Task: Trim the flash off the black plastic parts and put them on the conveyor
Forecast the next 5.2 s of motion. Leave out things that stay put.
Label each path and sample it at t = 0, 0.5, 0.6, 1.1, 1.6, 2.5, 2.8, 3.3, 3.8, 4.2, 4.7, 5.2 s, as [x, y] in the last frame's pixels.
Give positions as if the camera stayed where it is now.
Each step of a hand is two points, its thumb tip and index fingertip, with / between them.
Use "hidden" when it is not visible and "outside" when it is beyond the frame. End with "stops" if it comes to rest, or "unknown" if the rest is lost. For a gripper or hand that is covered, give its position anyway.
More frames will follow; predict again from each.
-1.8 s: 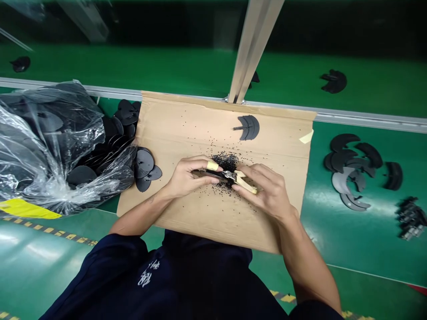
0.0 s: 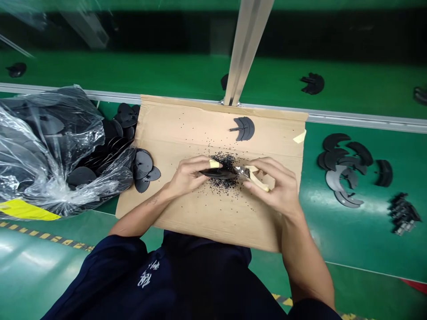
yellow-handled flush cutters: [252, 177] [241, 179] [241, 179] [240, 181] [243, 175] [244, 175] [250, 170] [261, 169] [268, 167] [269, 166] [263, 160] [262, 161]
black plastic part with oval plate: [218, 173] [220, 176] [219, 175] [221, 178] [186, 103] [127, 70] stops
black crescent plastic part: [224, 82] [224, 82] [224, 82] [224, 82] [224, 82] [224, 82] [223, 77] [229, 148] [246, 168] [244, 168] [239, 171] [240, 171]
left hand: [215, 171]/[223, 165] [217, 178]/[227, 169] [218, 179]/[227, 170] [216, 180]/[226, 173] [175, 95]/[191, 100] [203, 79]/[208, 79] [220, 83]/[227, 85] [220, 141]/[217, 132] [239, 165]/[237, 157] [240, 165]/[238, 159] [142, 159]/[142, 152] [143, 159]/[152, 150]
right hand: [241, 182]/[241, 164] [236, 181]/[234, 165] [237, 181]/[235, 164] [235, 184]/[231, 172] [240, 175]/[239, 164] [241, 175]/[239, 162] [245, 170]/[242, 157] [244, 167]/[248, 160] [250, 168]/[251, 165] [250, 167]/[252, 162] [241, 162]/[245, 155] [242, 162]/[244, 157]

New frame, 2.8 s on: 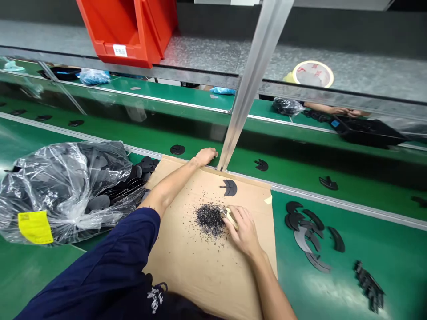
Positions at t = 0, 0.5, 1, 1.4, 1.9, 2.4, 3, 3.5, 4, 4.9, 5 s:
yellow-handled flush cutters: [230, 217] [237, 216] [241, 214] [242, 213] [238, 210] stops
black crescent plastic part: [215, 154] [215, 196] [227, 213] [225, 213] [222, 217] [222, 217] [221, 218] [223, 216] stops
clear plastic bag of parts: [67, 191] [67, 191] [67, 191] [67, 191] [67, 191] [67, 191] [67, 191] [67, 191] [66, 179] stops
left hand: [212, 156]/[217, 158] [210, 190]/[209, 185] [222, 209]/[221, 205] [222, 210]/[221, 206] [144, 196]/[146, 190] [145, 197]/[154, 191] [146, 172]/[152, 156] [137, 182]/[139, 172] [128, 183]/[127, 180] [114, 164]/[121, 163] [117, 170]/[121, 172]
right hand: [226, 216]/[224, 205] [225, 212]/[228, 208] [229, 212]/[230, 212] [229, 211]/[231, 210] [224, 209]/[226, 205] stops

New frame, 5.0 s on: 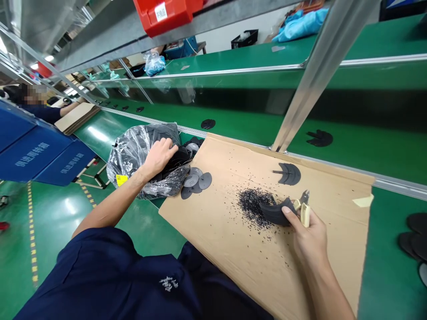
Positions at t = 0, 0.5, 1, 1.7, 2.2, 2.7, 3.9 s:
heap of black oval plates: [178, 158] [179, 158] [178, 160] [180, 160] [182, 160] [184, 160] [203, 173]
left hand: [171, 152]/[174, 154] [178, 158]/[162, 144] [179, 145]/[166, 134] [182, 147]/[174, 149] unknown

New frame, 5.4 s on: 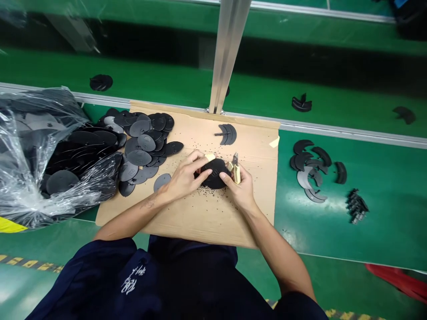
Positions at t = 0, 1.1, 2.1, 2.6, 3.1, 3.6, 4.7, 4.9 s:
yellow-handled flush cutters: [236, 170] [238, 171] [237, 171] [236, 184] [234, 186] [233, 188] [228, 178] [228, 179]
black crescent plastic part: [220, 176] [219, 177] [219, 176] [211, 177] [212, 180] [211, 182] [206, 177] [207, 178]
black oval plastic plate: [213, 172] [212, 174] [212, 173] [206, 177] [207, 180] [206, 182] [204, 177] [204, 178]
left hand: [210, 167]/[218, 156] [209, 168]/[212, 161] [211, 169]/[216, 160] [216, 179]/[221, 168] [217, 186]/[222, 172] [217, 186]/[219, 175] [214, 181]/[216, 173] [215, 182]/[216, 175]
right hand: [219, 171]/[221, 166] [221, 171]/[223, 167] [220, 172]/[224, 170] [219, 179]/[221, 178] [219, 181]/[219, 181] [216, 183]/[218, 182] [228, 172]/[222, 170] [230, 171]/[223, 173]

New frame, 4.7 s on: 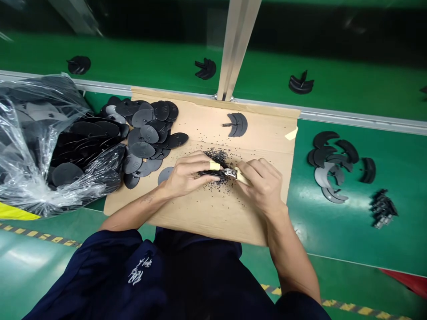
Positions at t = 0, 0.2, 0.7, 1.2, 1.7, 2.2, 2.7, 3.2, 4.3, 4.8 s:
yellow-handled flush cutters: [237, 175] [236, 176] [236, 171] [232, 185] [258, 171] [239, 174] [238, 177] [243, 164] [246, 170] [247, 169]
black crescent plastic part: [213, 174] [213, 175] [215, 176] [217, 173] [219, 172] [218, 174] [217, 175] [217, 169] [134, 40] [123, 64]
black crescent plastic part: [206, 68] [206, 68] [206, 68] [206, 68] [206, 68] [206, 68] [206, 68] [206, 68] [206, 68] [147, 21]
black oval plastic plate: [210, 174] [211, 175] [213, 175] [215, 173] [216, 172] [216, 173] [214, 175] [213, 168] [133, 39] [122, 64]
left hand: [221, 179]/[224, 169] [222, 179]/[224, 171] [221, 174]/[223, 168] [217, 172]/[222, 168] [217, 171]/[225, 164] [219, 175]/[226, 167] [218, 175]/[226, 169] [216, 167]/[225, 159] [146, 53]/[150, 55] [186, 59]/[182, 51]
right hand: [237, 169]/[231, 166] [239, 168]/[231, 169] [240, 166]/[233, 165] [227, 178]/[225, 176] [245, 167]/[241, 163] [243, 166]/[235, 164] [241, 166]/[234, 167] [244, 161]/[239, 159] stops

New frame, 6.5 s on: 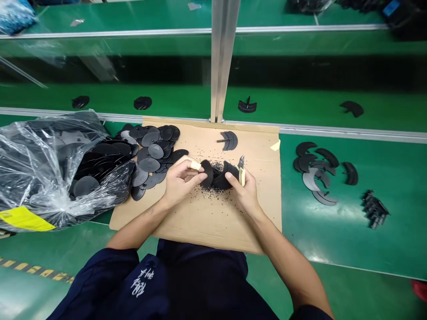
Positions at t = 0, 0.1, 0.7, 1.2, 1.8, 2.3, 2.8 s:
yellow-handled flush cutters: [242, 172] [242, 171] [237, 174] [236, 177] [232, 188] stops
black crescent plastic part: [226, 176] [227, 175] [223, 178] [221, 180] [215, 184] [214, 186] [213, 187]
black oval plastic plate: [206, 173] [206, 168] [211, 176] [211, 177] [207, 181] [205, 183] [203, 183]
left hand: [205, 171]/[201, 172] [206, 171]/[201, 171] [211, 173]/[216, 161] [212, 175]/[216, 172] [214, 185]/[220, 173] [215, 186]/[217, 176] [204, 180]/[214, 180]
right hand: [225, 170]/[226, 164] [225, 170]/[226, 164] [220, 173]/[221, 168] [219, 176]/[224, 171] [217, 185]/[219, 184] [213, 185]/[216, 184] [214, 188]/[218, 187]

